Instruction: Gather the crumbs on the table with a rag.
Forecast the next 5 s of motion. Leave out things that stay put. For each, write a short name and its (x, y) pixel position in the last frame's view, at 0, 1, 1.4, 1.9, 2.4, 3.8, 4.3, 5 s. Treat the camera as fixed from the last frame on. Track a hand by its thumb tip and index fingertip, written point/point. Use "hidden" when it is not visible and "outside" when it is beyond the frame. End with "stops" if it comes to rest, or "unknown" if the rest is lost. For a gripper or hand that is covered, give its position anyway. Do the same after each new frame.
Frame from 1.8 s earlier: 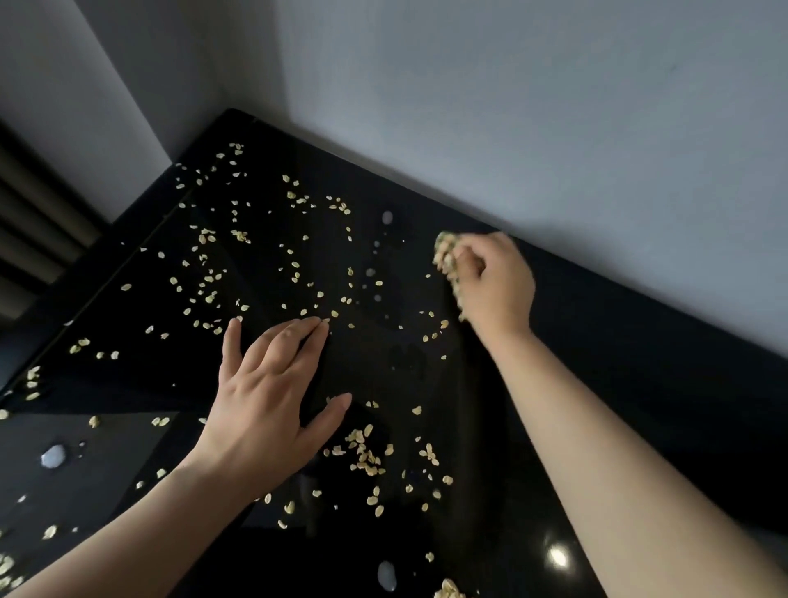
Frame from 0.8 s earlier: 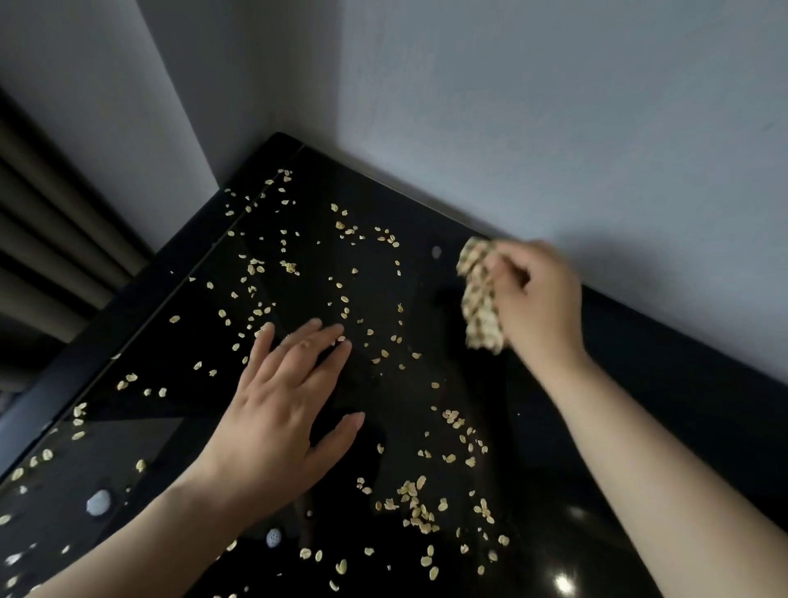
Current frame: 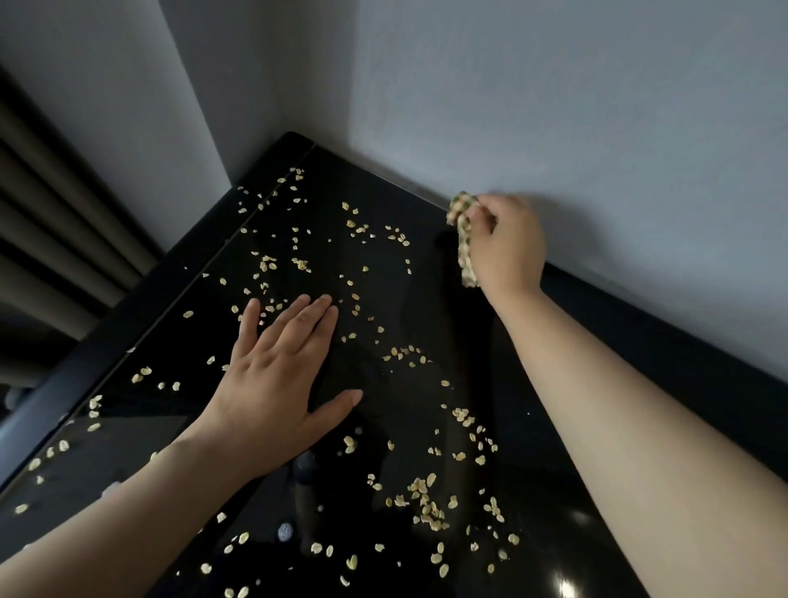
checkered rag: (464, 234) (360, 295) (399, 195) (385, 205) (328, 232) (282, 220) (193, 250) (167, 309)
oat crumbs: (376, 401) (367, 410) (363, 386) (357, 366) (336, 344) (286, 317) (268, 344) (250, 402)
left hand: (362, 392)/(335, 312) (320, 378)/(296, 301) (319, 377)/(297, 303) (288, 340)/(272, 279) (249, 349)/(240, 297) (183, 346)/(183, 301) (149, 370)/(144, 315) (103, 428)/(91, 360)
right hand: (477, 208)/(470, 207) (370, 276)/(358, 270) (408, 169)/(403, 188) (377, 162)/(371, 170) (318, 189)/(310, 187) (274, 179)/(265, 171) (194, 241)/(190, 232) (170, 299)/(159, 285)

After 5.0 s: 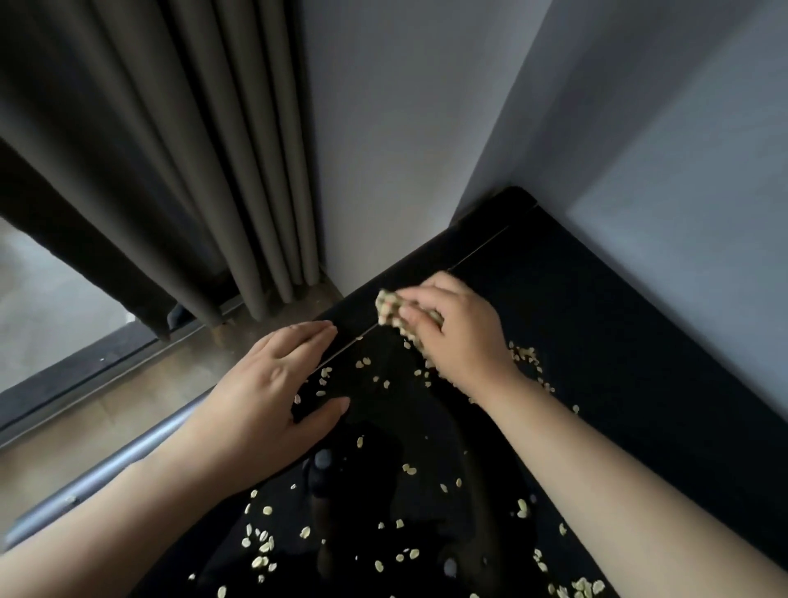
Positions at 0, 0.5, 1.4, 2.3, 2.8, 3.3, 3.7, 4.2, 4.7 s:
checkered rag: (395, 313) (397, 266) (320, 355) (307, 488) (189, 508) (129, 453) (117, 451) outside outside
oat crumbs: (443, 425) (446, 445) (419, 478) (442, 508) (427, 521) (401, 543) (360, 582) outside (368, 594)
left hand: (349, 403)/(336, 336) (327, 429)/(315, 355) (267, 451)/(259, 374) (165, 539)/(169, 406) outside/(101, 468) outside/(10, 525) outside outside outside
right hand: (403, 306)/(395, 291) (410, 254)/(408, 247) (319, 349)/(320, 339) (291, 455)/(281, 459) (193, 482)/(184, 484) (131, 441)/(137, 435) (101, 417)/(91, 418) outside outside

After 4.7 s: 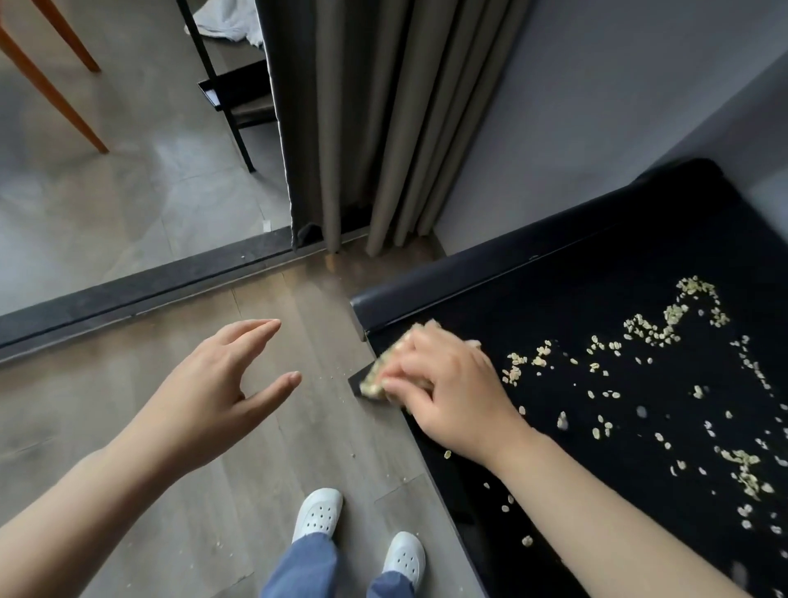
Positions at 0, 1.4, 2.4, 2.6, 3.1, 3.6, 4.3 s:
checkered rag: (388, 364) (520, 341) (689, 377) (723, 267) (667, 387) (730, 322) (778, 375)
oat crumbs: (646, 370) (676, 407) (695, 438) (660, 437) (674, 439) (631, 446) (651, 483)
left hand: (302, 381)/(286, 314) (472, 346)/(462, 294) (570, 323)/(543, 282) (574, 327)/(547, 282) (578, 329)/(550, 284) (648, 354)/(623, 309) (666, 370)/(622, 313)
right hand: (384, 379)/(382, 384) (535, 331)/(523, 333) (695, 333)/(687, 339) (740, 237)/(725, 239) (673, 366)/(663, 373) (749, 310)/(733, 307) outside/(784, 363)

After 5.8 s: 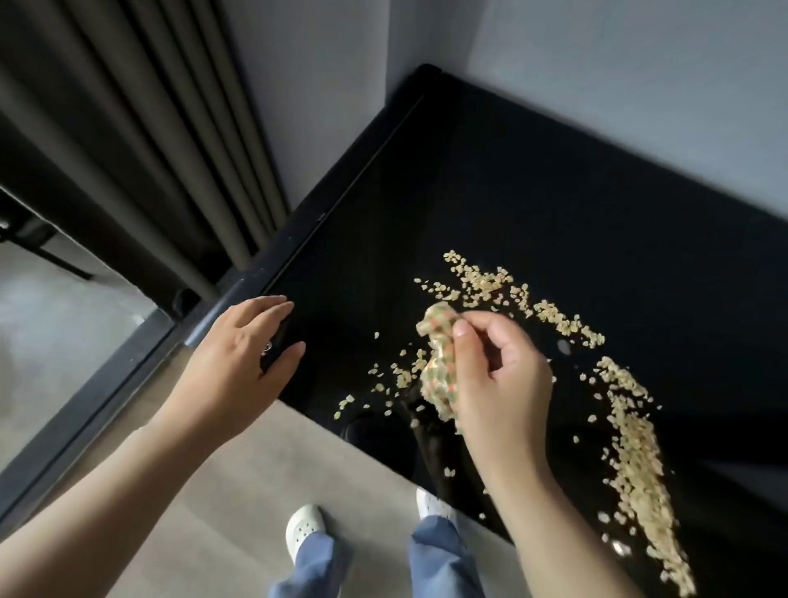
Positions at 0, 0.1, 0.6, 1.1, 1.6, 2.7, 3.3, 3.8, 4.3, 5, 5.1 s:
checkered rag: (440, 360) (385, 395) (315, 400) (339, 374) (310, 397) (446, 396) (434, 344) (370, 279) (482, 319) (477, 275) (419, 248)
oat crumbs: (566, 358) (549, 379) (529, 383) (527, 382) (516, 384) (548, 377) (546, 374) (550, 372) (585, 369) (589, 379) (570, 359)
left hand: (305, 341)/(290, 311) (263, 368)/(254, 332) (270, 365)/(260, 317) (304, 372)/(300, 318) (279, 371)/(284, 322) (280, 370)/(284, 320) (279, 371)/(285, 321) (296, 352)/(293, 313) (362, 310)/(351, 274) (348, 290)/(341, 263) (326, 274)/(321, 250)
right hand: (462, 326)/(448, 323) (410, 362)/(396, 359) (331, 376)/(337, 372) (360, 350)/(362, 341) (294, 389)/(315, 375) (456, 368)/(465, 359) (438, 332)/(440, 322) (372, 263)/(377, 260) (490, 292)/(499, 287) (488, 246)/(495, 244) (429, 216)/(435, 212)

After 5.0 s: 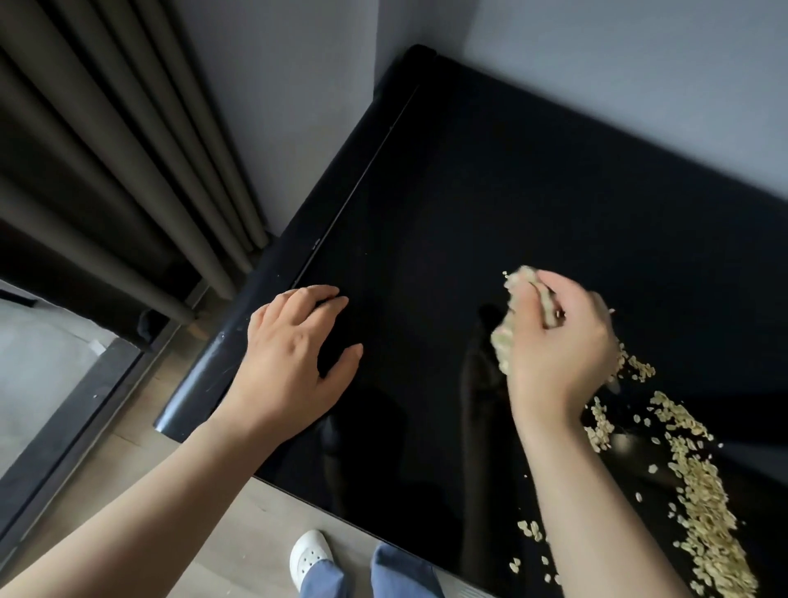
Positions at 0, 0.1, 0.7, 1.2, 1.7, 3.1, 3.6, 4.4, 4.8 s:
checkered rag: (513, 314) (442, 287) (468, 252) (599, 327) (466, 514) (535, 497) (516, 425) (517, 356) (613, 444)
oat crumbs: (677, 456) (661, 440) (659, 421) (684, 462) (680, 474) (683, 479) (687, 479) (678, 471) (700, 515)
left hand: (358, 345)/(343, 305) (328, 328)/(317, 293) (311, 315)/(298, 273) (395, 349)/(386, 305) (356, 455)/(353, 392) (422, 485)/(416, 420) (423, 483)/(418, 421) (465, 401)/(449, 350) (486, 392)/(469, 343)
right hand: (527, 280)/(533, 276) (454, 248)/(460, 242) (476, 228)/(487, 219) (627, 292)/(633, 287) (491, 472)/(497, 458) (548, 467)/(555, 459) (526, 398)/(532, 393) (520, 338)/(529, 339) (639, 402)/(639, 394)

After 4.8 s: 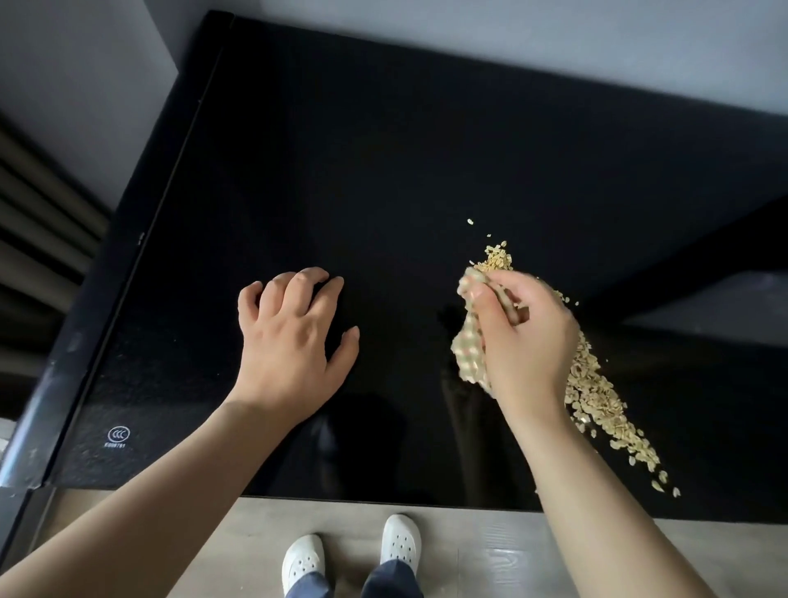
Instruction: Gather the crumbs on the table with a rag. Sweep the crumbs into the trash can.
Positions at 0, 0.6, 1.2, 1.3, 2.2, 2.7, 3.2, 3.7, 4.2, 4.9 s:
checkered rag: (472, 330) (488, 207) (525, 320) (514, 291) (588, 297) outside outside outside outside (639, 588)
oat crumbs: (582, 370) (550, 366) (552, 391) (553, 385) (567, 395) (571, 385) (571, 385) (571, 385) hidden hidden
left hand: (352, 326)/(330, 288) (401, 286)/(375, 255) (396, 282)/(372, 255) (393, 280)/(373, 255) (395, 322)/(384, 276) (409, 553)/(406, 462) outside outside (710, 597)/(695, 571) (589, 490)/(582, 464)
right hand: (480, 285)/(480, 278) (471, 173)/(468, 169) (501, 297)/(497, 303) (491, 262)/(486, 266) (573, 263)/(563, 256) outside outside outside outside (638, 562)/(637, 567)

